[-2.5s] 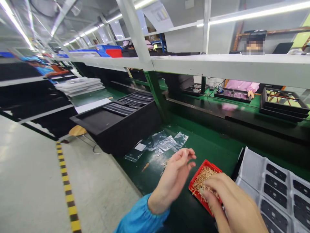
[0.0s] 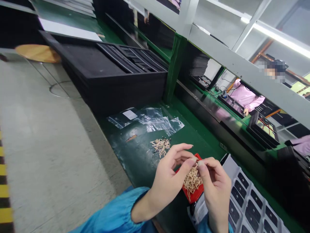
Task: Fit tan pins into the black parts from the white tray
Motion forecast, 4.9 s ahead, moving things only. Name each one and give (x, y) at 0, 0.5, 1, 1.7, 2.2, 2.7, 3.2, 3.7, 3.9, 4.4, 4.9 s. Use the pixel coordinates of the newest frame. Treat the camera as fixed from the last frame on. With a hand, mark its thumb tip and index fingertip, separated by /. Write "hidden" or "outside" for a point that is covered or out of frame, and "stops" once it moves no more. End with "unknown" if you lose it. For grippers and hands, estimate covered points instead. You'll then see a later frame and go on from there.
black plastic plate: (230, 228) (230, 228) (220, 217) (202, 195) (205, 200) (206, 204) (209, 210) stops
thin black strip with tan backing: (197, 162) (232, 226) outside (212, 200) (214, 205) (215, 209) (215, 207) (216, 209) (216, 208) (216, 207) hidden
left hand: (191, 156)/(190, 148) (225, 221)/(230, 220) outside (205, 199)/(208, 189) (209, 202)/(211, 200) (211, 204)/(213, 200) (213, 196)/(209, 206) (208, 198)/(209, 209) (211, 196)/(207, 210) (206, 197)/(211, 205) (206, 197)/(209, 203)

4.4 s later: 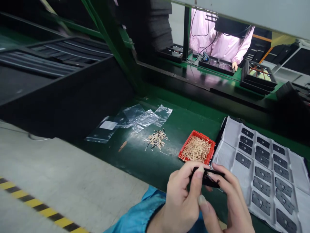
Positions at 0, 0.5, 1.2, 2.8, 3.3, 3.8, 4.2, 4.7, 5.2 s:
black plastic plate: (207, 177) (208, 178) (208, 190) (212, 221) (210, 217) (210, 214) (216, 219) (214, 188) (222, 109)
left hand: (202, 169)/(210, 173) (200, 169)/(206, 173) (209, 175)/(206, 190) (202, 222)/(218, 220) unknown
right hand: (208, 194)/(211, 176) (216, 193)/(223, 173) (227, 180)/(230, 166) (228, 218)/(292, 227) (229, 224)/(236, 225) (235, 220)/(221, 216) (235, 226)/outside unknown

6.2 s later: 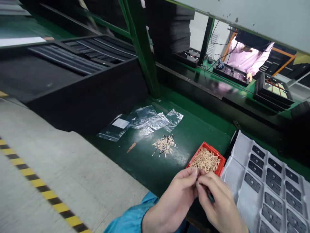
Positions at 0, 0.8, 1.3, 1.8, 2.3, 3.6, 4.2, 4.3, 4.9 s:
black plastic plate: (252, 183) (252, 183) (252, 183) (252, 183) (252, 183) (248, 215) (218, 199) (219, 202) (220, 212)
thin black strip with tan backing: (198, 173) (206, 187) (161, 154) (186, 164) (240, 226) hidden (243, 204) (236, 205) (228, 207)
left hand: (201, 171)/(203, 174) (207, 186)/(205, 187) (159, 152)/(158, 153) (181, 166)/(177, 160) (233, 216)/(233, 211) (244, 226)/(236, 206) (232, 207)/(228, 204) (231, 212)/(230, 209) (231, 220)/(226, 214)
right hand: (201, 186)/(197, 186) (206, 196)/(200, 198) (218, 189)/(215, 180) (218, 224)/(217, 212) (235, 230)/(237, 213) (248, 214)/(259, 197) (244, 226)/(240, 205) (238, 227)/(231, 206) (229, 231)/(225, 211)

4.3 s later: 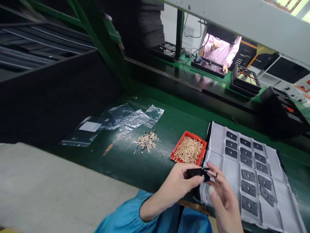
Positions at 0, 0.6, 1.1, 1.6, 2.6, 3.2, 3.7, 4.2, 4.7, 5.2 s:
black plastic plate: (198, 174) (199, 181) (198, 182) (197, 182) (201, 186) (203, 188) (208, 198) (202, 197) (207, 210) (206, 217)
thin black strip with tan backing: (212, 173) (207, 177) (205, 178) (204, 178) (204, 181) hidden hidden hidden hidden hidden
left hand: (207, 178)/(207, 177) (206, 185)/(204, 182) (205, 185)/(203, 181) (204, 185)/(203, 181) (198, 175)/(199, 192) (196, 181)/(202, 192) (194, 194)/(200, 204) (198, 184)/(197, 204) (198, 215)/(205, 213) (201, 208)/(208, 212)
right hand: (212, 187)/(209, 175) (207, 194)/(204, 181) (206, 194)/(202, 179) (206, 194)/(202, 180) (201, 201)/(201, 184) (212, 199)/(219, 182) (203, 196)/(210, 179) (217, 196)/(228, 191) (219, 212)/(227, 209) (221, 223)/(220, 217)

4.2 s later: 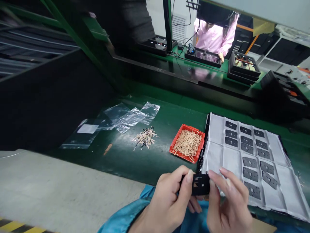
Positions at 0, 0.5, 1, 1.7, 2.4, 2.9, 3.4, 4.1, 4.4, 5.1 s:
black plastic plate: (199, 184) (203, 196) (199, 203) (197, 184) (206, 161) (212, 102) hidden hidden hidden hidden
thin black strip with tan backing: hidden hidden hidden hidden hidden hidden (145, 144) (160, 157) (162, 157) (151, 146)
left hand: (193, 173)/(194, 191) (192, 201)/(200, 199) (192, 194)/(201, 197) (188, 191)/(198, 188) (185, 184)/(183, 157) (135, 146)/(138, 146) (135, 145)/(141, 147) (148, 154)/(157, 159) (152, 154)/(161, 159) (140, 143)/(148, 146)
right hand: (215, 183)/(223, 176) (217, 197)/(219, 193) (216, 207)/(215, 201) (213, 184)/(219, 180) (224, 167)/(218, 166) (210, 95)/(214, 94) unknown

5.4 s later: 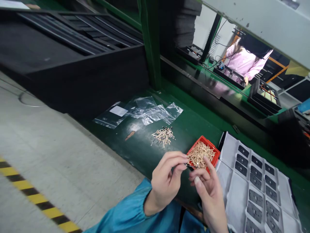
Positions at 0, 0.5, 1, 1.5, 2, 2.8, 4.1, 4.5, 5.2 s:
black plastic plate: (241, 169) (241, 169) (241, 169) (241, 169) (228, 180) (214, 183) (217, 186) (221, 193) (215, 190)
thin black strip with tan backing: (189, 167) (201, 175) (243, 174) hidden hidden hidden (223, 183) (225, 187) hidden
left hand: (182, 162)/(187, 163) (194, 176)/(198, 173) (196, 178)/(198, 162) (193, 170)/(198, 164) (221, 180)/(220, 170) (221, 188)/(216, 185) (220, 186)/(223, 184) (217, 181)/(219, 194) (209, 175)/(210, 185)
right hand: (198, 177)/(205, 158) (202, 180)/(198, 175) (244, 176)/(241, 175) (240, 169)/(248, 160) (233, 178)/(246, 166) (228, 180)/(241, 169) (218, 197)/(219, 187) (218, 200)/(220, 190) (224, 202)/(231, 190)

